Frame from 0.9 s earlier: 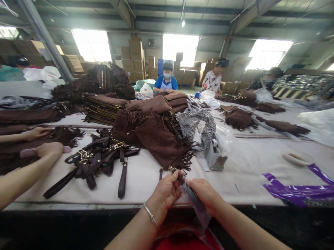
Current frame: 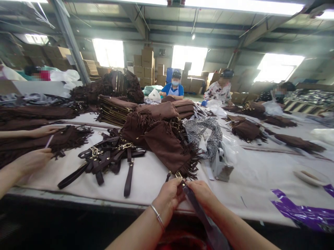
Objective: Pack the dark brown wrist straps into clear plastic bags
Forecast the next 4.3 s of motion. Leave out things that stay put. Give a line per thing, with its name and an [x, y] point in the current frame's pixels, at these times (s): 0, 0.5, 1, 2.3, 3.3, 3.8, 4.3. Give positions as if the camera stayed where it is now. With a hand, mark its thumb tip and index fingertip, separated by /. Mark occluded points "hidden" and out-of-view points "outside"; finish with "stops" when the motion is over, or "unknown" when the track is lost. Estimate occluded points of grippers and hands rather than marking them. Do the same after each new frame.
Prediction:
dark brown wrist strap: [196, 207] [198, 210] [198, 210] [190, 214] [202, 219] [207, 222] [200, 223]
narrow clear plastic bag: [205, 221] [205, 221] [205, 222] [195, 221] [207, 228] [212, 232] [202, 226]
brown fringed pouch: [170, 148] [170, 150] [170, 150] [171, 153] [173, 156] stops
left hand: [184, 179]/[184, 180] [177, 178]/[180, 180] [185, 182]/[183, 181] [172, 183]/[175, 179] [189, 188]/[191, 191] [195, 190]/[192, 192] [183, 182]/[189, 186]
right hand: [187, 183]/[188, 192] [184, 180]/[186, 190] [187, 180]/[188, 192] [180, 185]/[180, 189] [187, 180]/[189, 178] [201, 209]/[203, 219] [199, 221]/[201, 233]

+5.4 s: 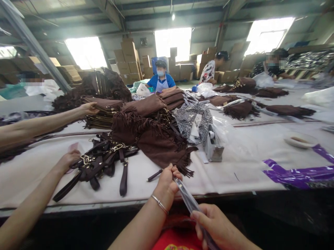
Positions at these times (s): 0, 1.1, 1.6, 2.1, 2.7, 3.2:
dark brown wrist strap: [193, 208] [190, 205] [183, 202] [177, 200] [170, 211] [152, 217]
narrow clear plastic bag: [194, 209] [191, 207] [184, 204] [178, 201] [171, 213] [151, 221]
left hand: [172, 163]/[172, 167] [171, 168]/[175, 173] [173, 179]/[171, 183] [170, 172]/[169, 175] [168, 184]/[169, 187] [161, 192]/[161, 199]
right hand: [190, 210]/[192, 220] [181, 192]/[185, 204] unknown

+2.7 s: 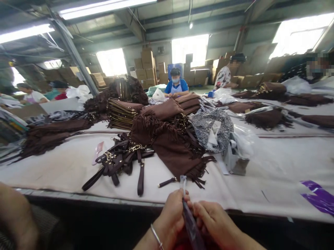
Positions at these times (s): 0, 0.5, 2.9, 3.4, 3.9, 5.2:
dark brown wrist strap: [189, 219] [170, 221] hidden [180, 190] [179, 192] [177, 192]
narrow clear plastic bag: [190, 221] [169, 225] hidden [180, 190] [180, 187] [178, 189]
left hand: [186, 190]/[187, 193] [180, 197]/[180, 204] unknown
right hand: [193, 202]/[196, 217] [178, 197]/[179, 200] [245, 151]/[245, 155] [233, 177]/[236, 184] [180, 181]/[184, 187] [185, 184]/[184, 189]

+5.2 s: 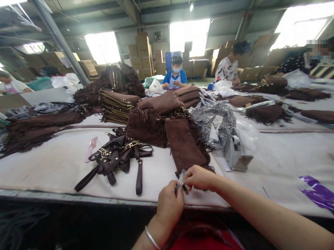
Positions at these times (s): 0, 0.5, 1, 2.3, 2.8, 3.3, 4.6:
dark brown wrist strap: [178, 192] [179, 200] [181, 221] [185, 205] [190, 202] [185, 215] [182, 216]
narrow clear plastic bag: [179, 189] [179, 197] [181, 226] [185, 201] [189, 197] [185, 217] [182, 218]
left hand: [180, 187]/[183, 189] [183, 188]/[185, 190] [184, 192]/[187, 194] [191, 201]/[193, 208] [193, 207]/[200, 208] [187, 194]/[188, 200] [183, 193]/[186, 198]
right hand: [187, 183]/[186, 189] [190, 190]/[188, 186] [189, 191]/[188, 189] [184, 191]/[188, 196] [186, 179]/[183, 187] [184, 185]/[180, 190] [183, 185]/[179, 189]

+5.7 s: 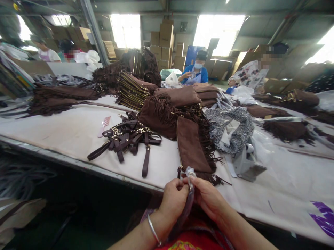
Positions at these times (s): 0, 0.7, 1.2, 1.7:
dark brown wrist strap: [187, 205] [189, 195] [188, 196] [189, 200]
narrow clear plastic bag: [186, 206] [190, 186] [189, 186] [189, 196]
left hand: [189, 184]/[189, 189] [197, 187]/[196, 193] [194, 182]/[193, 192] [194, 183]/[196, 189]
right hand: [191, 177]/[184, 181] [190, 178]/[183, 180] [194, 175]/[189, 182] [188, 170]/[187, 177]

